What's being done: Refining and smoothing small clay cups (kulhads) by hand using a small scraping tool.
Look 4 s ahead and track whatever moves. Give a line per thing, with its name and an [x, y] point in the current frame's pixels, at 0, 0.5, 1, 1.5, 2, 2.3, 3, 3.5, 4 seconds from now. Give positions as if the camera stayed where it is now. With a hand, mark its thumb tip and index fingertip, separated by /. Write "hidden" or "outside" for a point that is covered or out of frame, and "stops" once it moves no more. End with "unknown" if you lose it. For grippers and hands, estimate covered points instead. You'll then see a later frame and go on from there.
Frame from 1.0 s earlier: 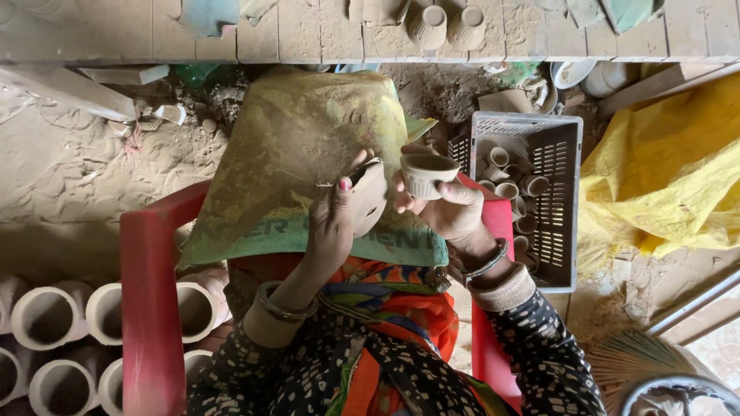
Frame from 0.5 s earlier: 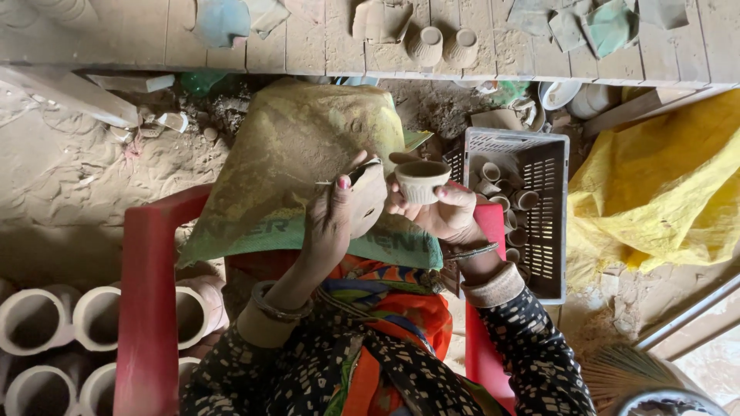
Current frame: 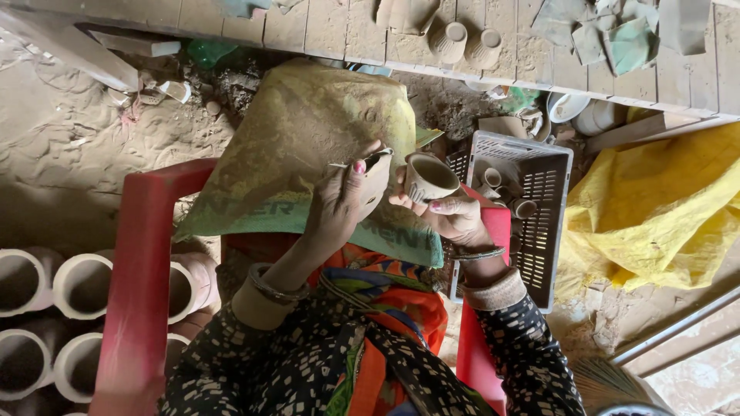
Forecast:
small ribbed clay cup: [430, 179] [421, 181] [433, 171] [433, 177] [462, 172] [444, 186] [450, 186] [450, 183] [457, 177]
folded sandpaper scraper piece: [373, 183] [379, 195] [378, 193] [383, 186] [428, 182] [413, 162] [422, 175] [413, 160] [433, 177]
left hand: [358, 167]/[377, 147] [363, 173]/[384, 162] [375, 188]/[364, 206] [381, 195]/[390, 180] [460, 213]/[468, 168] [437, 200]/[450, 173] [439, 202]/[454, 168] [421, 175]/[431, 137] [445, 213]/[463, 169]
right hand: [433, 206]/[410, 159] [395, 206]/[422, 156] [436, 187]/[424, 147] [470, 157]/[414, 154] [469, 165]/[444, 155] [463, 164]/[443, 163] [470, 164]/[450, 157] stops

